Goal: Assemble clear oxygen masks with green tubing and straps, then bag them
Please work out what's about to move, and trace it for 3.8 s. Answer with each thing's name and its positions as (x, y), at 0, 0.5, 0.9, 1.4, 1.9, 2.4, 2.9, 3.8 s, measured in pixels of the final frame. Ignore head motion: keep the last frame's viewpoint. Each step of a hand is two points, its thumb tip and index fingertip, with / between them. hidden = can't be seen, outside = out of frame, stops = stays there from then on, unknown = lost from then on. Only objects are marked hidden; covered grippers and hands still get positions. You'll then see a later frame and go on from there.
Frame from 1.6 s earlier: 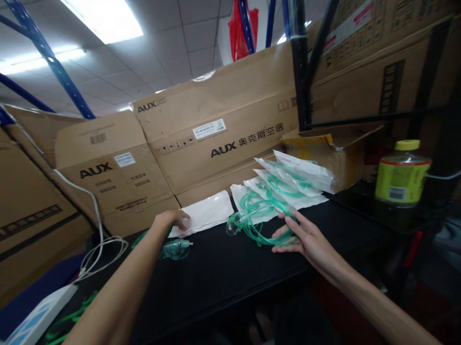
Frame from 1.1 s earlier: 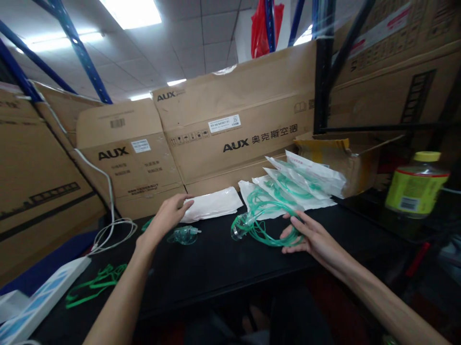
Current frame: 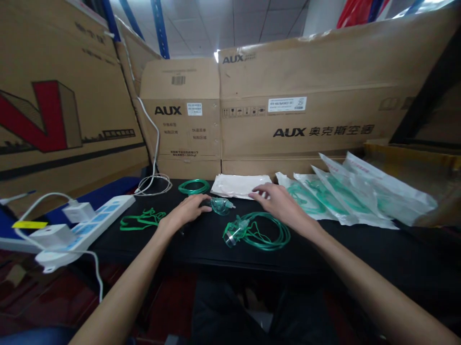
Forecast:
coil of green tubing: (265, 231) (265, 231) (265, 231) (266, 238) (267, 242) stops
left hand: (210, 209)/(212, 200) (208, 206)/(212, 199) (207, 204)/(212, 195) (250, 234)/(246, 220) (250, 226)/(247, 222) (245, 229)/(245, 223) stops
right hand: (250, 196)/(250, 194) (232, 204)/(224, 199) (229, 202)/(222, 197) (254, 222)/(247, 217) (248, 223)/(245, 223) (248, 222)/(247, 227) (247, 227)/(245, 227) (248, 222)/(245, 223)

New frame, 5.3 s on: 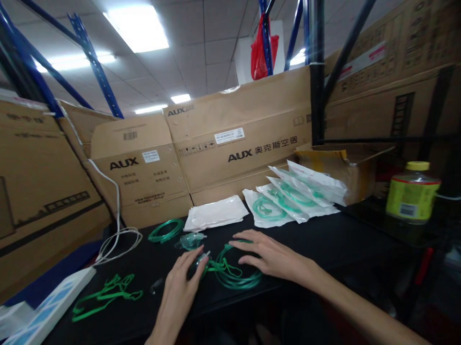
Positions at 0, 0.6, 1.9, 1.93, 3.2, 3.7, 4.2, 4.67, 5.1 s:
clear oxygen mask: (200, 261) (204, 265) (215, 260) stops
coil of green tubing: (239, 268) (251, 265) (240, 252) (239, 252) (207, 213) (209, 229) (170, 214) (163, 219) (169, 227)
left hand: (204, 258)/(206, 248) (210, 266)/(212, 249) (220, 232)/(223, 240) (219, 232)/(222, 239) (233, 245)/(232, 234) (198, 238)/(196, 233) (158, 217)/(160, 215) (154, 224)/(150, 229) (145, 224)/(139, 225)
right hand: (239, 263)/(228, 245) (273, 283)/(271, 285) (236, 234)/(246, 235) (237, 233)/(247, 235) (225, 207)/(226, 198) (219, 239)/(222, 229) (189, 207)/(188, 206) (167, 214)/(171, 214) (183, 206)/(183, 212)

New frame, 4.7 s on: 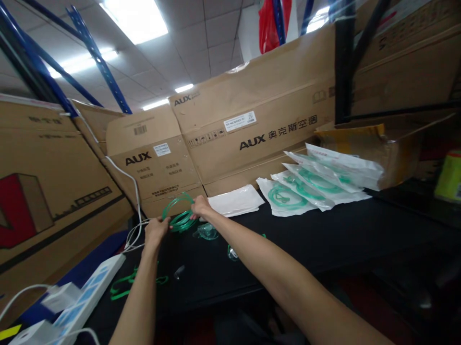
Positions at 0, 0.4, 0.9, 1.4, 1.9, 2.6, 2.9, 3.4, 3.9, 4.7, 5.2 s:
clear oxygen mask: (233, 252) (233, 252) (238, 246) (261, 231) (261, 230) (263, 223) (265, 220) (265, 229) (270, 231) (275, 230) (271, 233)
green elastic strap: (248, 250) (248, 250) (261, 241) (287, 242) (279, 242) (276, 253) (266, 244) (276, 260) (277, 265) (284, 264) (287, 269)
small metal nose clip: (234, 253) (234, 253) (232, 252) (251, 238) (253, 234) (256, 222) (258, 219) hidden hidden (265, 233) (268, 227)
left hand: (172, 217)/(168, 221) (164, 217)/(158, 218) (246, 251)/(241, 235) (265, 241)/(260, 224) (261, 242)/(256, 226) (252, 234)/(255, 232) (250, 230)/(251, 224) (265, 238)/(264, 242) (267, 240)/(264, 246) (271, 243)/(270, 259) (267, 240)/(268, 249)
right hand: (183, 207)/(186, 206) (198, 198)/(198, 204) (267, 241)/(261, 233) (269, 235)/(262, 228) (271, 234)/(268, 230) (273, 224)/(271, 228) (273, 224)/(271, 224) (270, 235)/(263, 219) (269, 240)/(259, 223) (272, 232)/(266, 223) (269, 241)/(262, 230)

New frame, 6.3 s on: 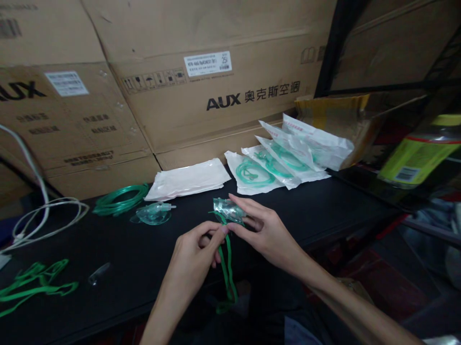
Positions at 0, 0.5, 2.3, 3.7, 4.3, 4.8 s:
clear oxygen mask: (228, 211) (234, 211) (228, 215) (232, 218) (233, 225) (235, 226)
green elastic strap: (228, 268) (223, 272) (42, 274) stops
small metal nose clip: (220, 205) (226, 206) (219, 213) (222, 220) (223, 229) (226, 227)
left hand: (229, 228)/(229, 233) (229, 237)/(231, 247) (159, 224)/(159, 226) (226, 232)/(231, 227) (222, 233)/(224, 226) (222, 228)/(222, 221)
right hand: (229, 226)/(225, 196) (236, 222)/(226, 193) (230, 231)/(223, 203) (228, 222)/(224, 214) (228, 232)/(224, 224) (228, 228)/(218, 221)

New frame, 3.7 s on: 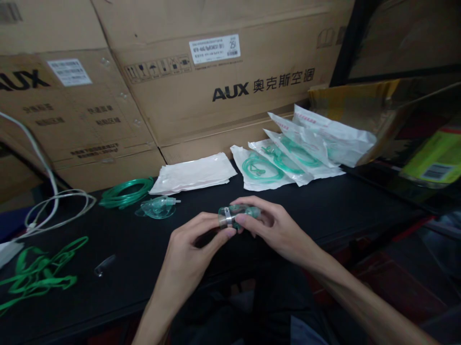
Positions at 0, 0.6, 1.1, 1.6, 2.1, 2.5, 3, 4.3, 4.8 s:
clear oxygen mask: (238, 215) (238, 223) (240, 224) (246, 222) (247, 223) (244, 225) (242, 231) (231, 229) (228, 230)
small metal nose clip: (228, 217) (228, 226) (231, 224) (233, 218) (234, 218) (232, 221) (224, 233) (213, 229) (202, 224)
left hand: (232, 229)/(237, 224) (228, 230)/(230, 222) (228, 225)/(228, 218) (234, 226)/(236, 229) (237, 225)/(237, 227) (229, 227)/(227, 217) (229, 246)/(232, 220) (216, 239)/(221, 220) (203, 230)/(208, 215)
right hand: (235, 219)/(230, 210) (234, 229)/(230, 221) (234, 225)/(223, 217) (236, 222)/(228, 217) (236, 221)/(224, 217) (235, 224)/(221, 218) (230, 226)/(232, 222) (226, 238)/(222, 224) (226, 236)/(222, 226)

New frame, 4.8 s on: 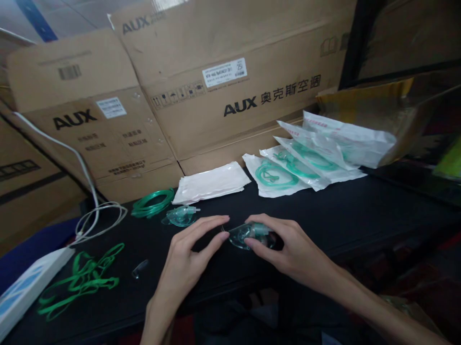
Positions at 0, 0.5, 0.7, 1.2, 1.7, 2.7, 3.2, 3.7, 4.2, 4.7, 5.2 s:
clear oxygen mask: (248, 235) (246, 237) (246, 239) (244, 239) (245, 239) (183, 215) (177, 216) stops
small metal nose clip: (224, 229) (185, 242) (160, 259) (149, 265) (146, 263) hidden hidden (139, 267) stops
bagged oxygen mask set: (272, 176) (272, 176) (272, 176) (272, 176) (272, 176) (272, 176) (272, 176) (272, 176) (273, 169) (269, 168) (229, 154)
left hand: (224, 235)/(227, 221) (186, 252)/(184, 245) (163, 271)/(161, 254) (146, 276)/(145, 257) (145, 265)/(145, 263) (173, 216)/(178, 209) (172, 216)/(178, 207) (210, 199)/(212, 198) (271, 162)/(272, 169) (258, 154)/(256, 158) (219, 155)/(220, 154)
right hand: (246, 241)/(241, 232) (245, 242)/(240, 231) (244, 243)/(240, 232) (244, 243)/(240, 233) (245, 242)/(240, 232) (189, 216)/(182, 206) (186, 219)/(178, 209) (253, 190)/(245, 189) (294, 172)/(288, 173) (301, 171)/(291, 177) (261, 179)/(256, 186)

